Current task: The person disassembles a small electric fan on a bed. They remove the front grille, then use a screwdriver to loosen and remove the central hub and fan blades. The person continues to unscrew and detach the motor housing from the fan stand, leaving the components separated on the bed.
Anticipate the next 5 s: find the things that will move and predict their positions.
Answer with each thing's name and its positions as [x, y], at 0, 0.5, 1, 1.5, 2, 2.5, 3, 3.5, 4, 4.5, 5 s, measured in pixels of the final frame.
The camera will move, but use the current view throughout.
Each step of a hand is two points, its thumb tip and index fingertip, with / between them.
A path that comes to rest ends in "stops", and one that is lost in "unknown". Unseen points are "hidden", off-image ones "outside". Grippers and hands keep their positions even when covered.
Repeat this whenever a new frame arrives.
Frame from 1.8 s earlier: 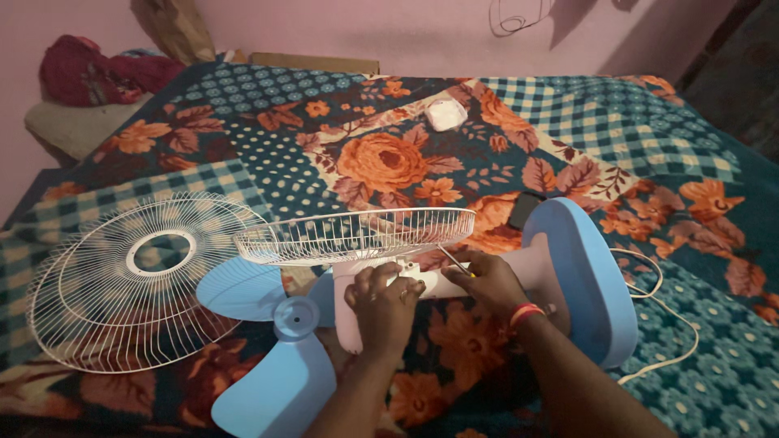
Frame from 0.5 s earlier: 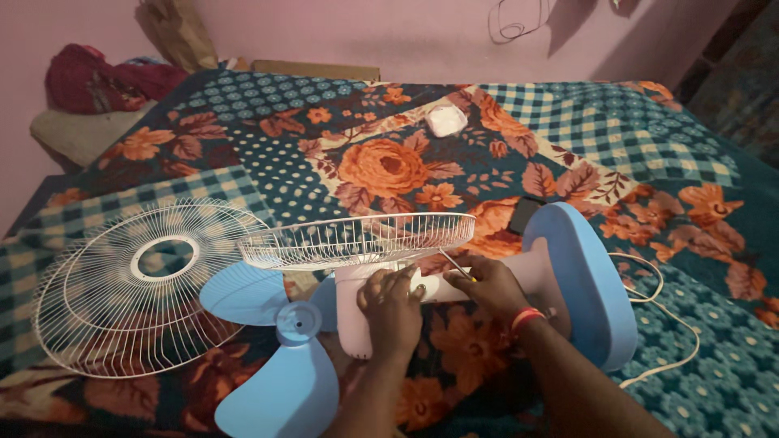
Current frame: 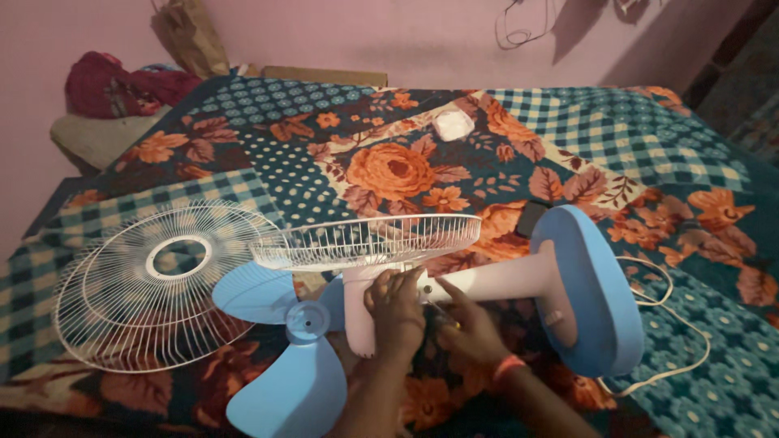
small screwdriver: [450, 319] [445, 316] [456, 297] [467, 280] [471, 281] [469, 280] [473, 281] [468, 280] [473, 280] [469, 284] [475, 264]
left hand: [422, 295]/[420, 266] [419, 313]/[420, 271] [432, 301]/[423, 279] [421, 294]/[424, 283] [429, 298]/[431, 287] [420, 313]/[427, 291] [440, 313]/[430, 285] [427, 320]/[419, 291] [430, 314]/[430, 283] [415, 310]/[422, 282] [408, 343]/[368, 280]
right hand: [441, 322]/[438, 282] [441, 333]/[437, 289] [454, 302]/[468, 275] [458, 286]/[470, 273] [459, 286]/[468, 271] [460, 286]/[469, 271] [461, 286]/[469, 270] [459, 287]/[468, 270] [459, 286]/[468, 270] [458, 293]/[468, 271] [478, 305]/[472, 263]

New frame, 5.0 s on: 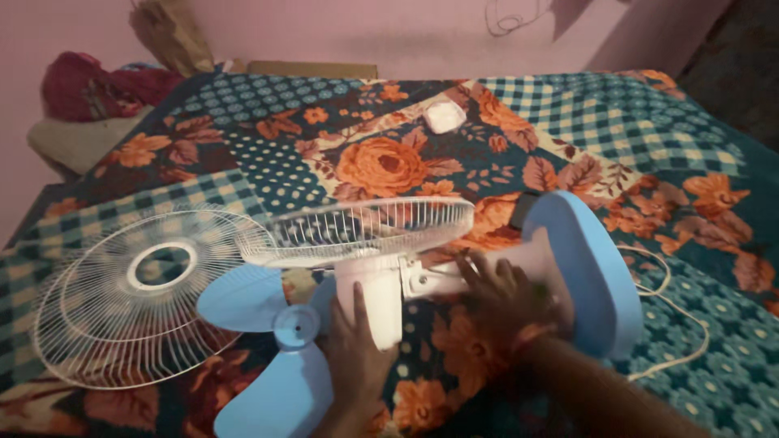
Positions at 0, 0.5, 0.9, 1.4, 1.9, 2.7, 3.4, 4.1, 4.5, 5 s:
white fan body with rear grille and blue base: [431, 279] [433, 249] [445, 264] [442, 261] [437, 271] [440, 267] [425, 285] [429, 273] [422, 273] [429, 277]
blue three-blade propeller: [296, 326] [296, 326] [296, 326] [259, 377] [218, 388] [95, 218] [179, 265] stops
small screwdriver: [466, 263] [472, 241] hidden hidden hidden [475, 247] [471, 264] hidden hidden [438, 271]
white round hub cap: hidden hidden hidden hidden hidden [293, 392] [293, 392] [293, 392] [292, 391] [202, 312]
left hand: [401, 348]/[356, 284] [386, 299]/[355, 219] [404, 223]/[363, 170] [325, 352]/[289, 331] [269, 363]/[254, 351] [171, 249]/[182, 234] [334, 314]/[301, 282] [319, 323]/[276, 301] [318, 388]/[303, 372] [224, 309]/[200, 295]
right hand: [471, 304]/[464, 261] [487, 276]/[480, 244] [500, 296]/[488, 262] [476, 287]/[479, 265] [459, 295]/[480, 269] [463, 262]/[481, 262] [459, 267]/[474, 259] [443, 327]/[468, 303] [433, 283]/[448, 244] [438, 293]/[450, 259]

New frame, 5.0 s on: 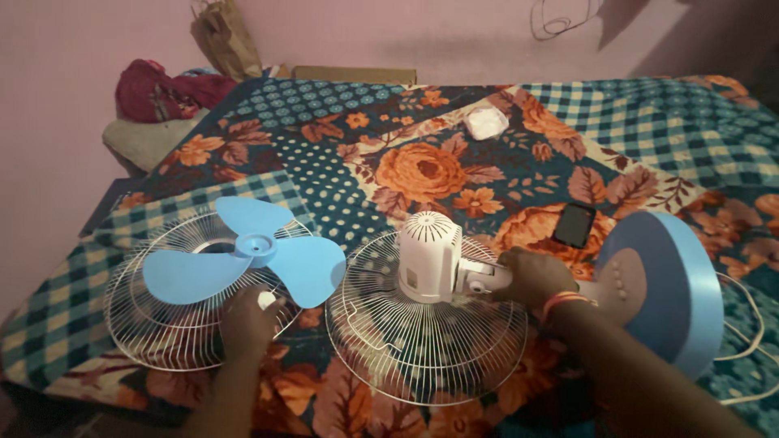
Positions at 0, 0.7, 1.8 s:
white round hub cap: [267, 299] [315, 321] hidden
left hand: [285, 298]/[264, 284] [356, 307]/[344, 326] [312, 356]/[308, 360]
right hand: [490, 296]/[502, 263] [496, 299]/[500, 272] [499, 310]/[490, 282]

